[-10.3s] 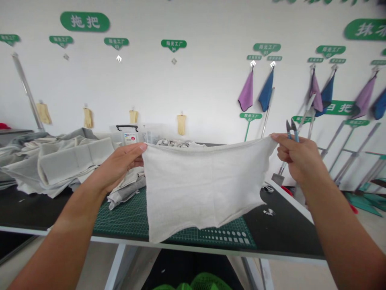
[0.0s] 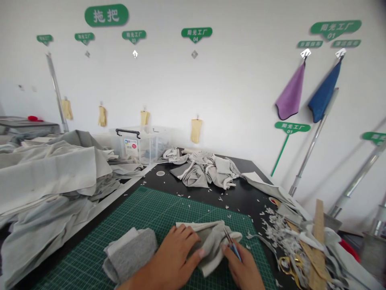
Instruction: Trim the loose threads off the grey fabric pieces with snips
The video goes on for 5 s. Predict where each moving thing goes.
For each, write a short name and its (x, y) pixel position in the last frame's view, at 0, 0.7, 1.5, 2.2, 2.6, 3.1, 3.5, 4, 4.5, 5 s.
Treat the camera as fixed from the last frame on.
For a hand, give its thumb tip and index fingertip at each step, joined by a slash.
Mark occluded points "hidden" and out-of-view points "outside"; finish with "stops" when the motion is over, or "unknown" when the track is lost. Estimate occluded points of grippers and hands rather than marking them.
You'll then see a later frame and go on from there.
blue-handled thread snips: (233, 246) (230, 247) (239, 250) (229, 259) (225, 254) (225, 258) (222, 264) (218, 273) (297, 220) (278, 260)
light grey fabric piece: (210, 242) (205, 246) (208, 246) (209, 246) (210, 237) (211, 238) (210, 239) (209, 237) (225, 236) outside
folded darker grey fabric piece: (131, 253) (140, 259) (154, 248) (155, 236) (156, 233) (145, 226) (119, 218) stops
left hand: (202, 253)/(204, 248) (145, 235)/(150, 221) (150, 216)/(155, 217) (160, 200)/(163, 198) (153, 213)/(155, 211) (159, 226)/(163, 218) (153, 212)/(159, 207) (178, 229)/(181, 229) (160, 208)/(168, 205) (174, 247)/(178, 246)
right hand: (222, 244)/(223, 253) (223, 243)/(222, 247) (235, 249)/(235, 248) (223, 255)/(222, 253) (222, 250)/(222, 248) (225, 257)/(221, 250) (219, 262)/(215, 255) (220, 270)/(212, 265) (283, 212)/(280, 207) (260, 258)/(267, 269)

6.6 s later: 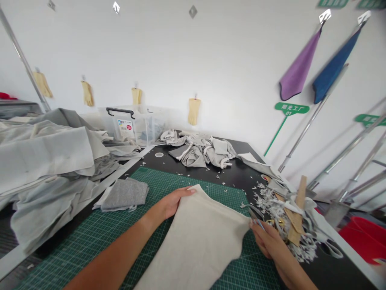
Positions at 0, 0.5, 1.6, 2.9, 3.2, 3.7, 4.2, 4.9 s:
blue-handled thread snips: (257, 217) (251, 218) (206, 194) (204, 195) stops
light grey fabric piece: (196, 244) (193, 244) (190, 242) (188, 250) (189, 251) stops
left hand: (195, 192)/(199, 191) (190, 186)/(192, 188) (196, 189)/(198, 191) (196, 189)/(198, 192) stops
right hand: (249, 219)/(255, 233) (246, 219)/(246, 226) (202, 191)/(201, 195) (201, 193)/(200, 197) (200, 194)/(201, 197) (200, 194)/(200, 198) (200, 195)/(201, 201) (201, 195)/(203, 203)

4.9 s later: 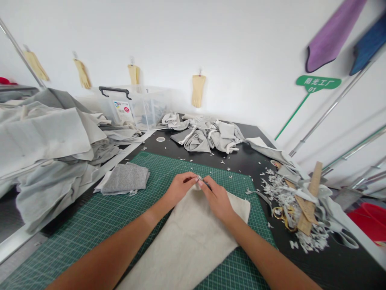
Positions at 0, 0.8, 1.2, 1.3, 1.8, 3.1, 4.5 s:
blue-handled thread snips: (206, 184) (204, 180) (209, 173) (211, 177) (224, 174) (211, 177) (215, 178)
light grey fabric piece: (188, 241) (187, 240) (187, 236) (188, 235) (174, 221) (186, 220) (190, 220)
left hand: (198, 179)/(201, 181) (199, 179)/(201, 182) (193, 174)/(195, 175) (190, 173)/(192, 173) (166, 167)/(168, 169) (199, 180)/(201, 179) (192, 184)/(194, 188)
right hand: (203, 182)/(205, 190) (205, 180)/(206, 190) (207, 177)/(208, 186) (206, 177)/(207, 184) (222, 175)/(222, 175) (207, 182)/(217, 187) (208, 182)/(213, 186)

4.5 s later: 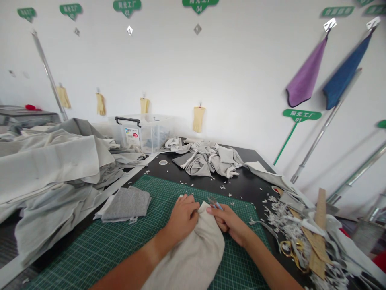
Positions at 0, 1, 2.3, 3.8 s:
blue-handled thread snips: (216, 205) (215, 203) (217, 201) (209, 211)
light grey fabric piece: (192, 254) (189, 256) (188, 255) (183, 261)
left hand: (194, 211)/(196, 216) (201, 211)/(201, 215) (201, 206)/(200, 214) (201, 204)/(202, 207)
right hand: (209, 209)/(215, 214) (208, 207)/(210, 211) (209, 206)/(214, 210) (205, 210)/(205, 215)

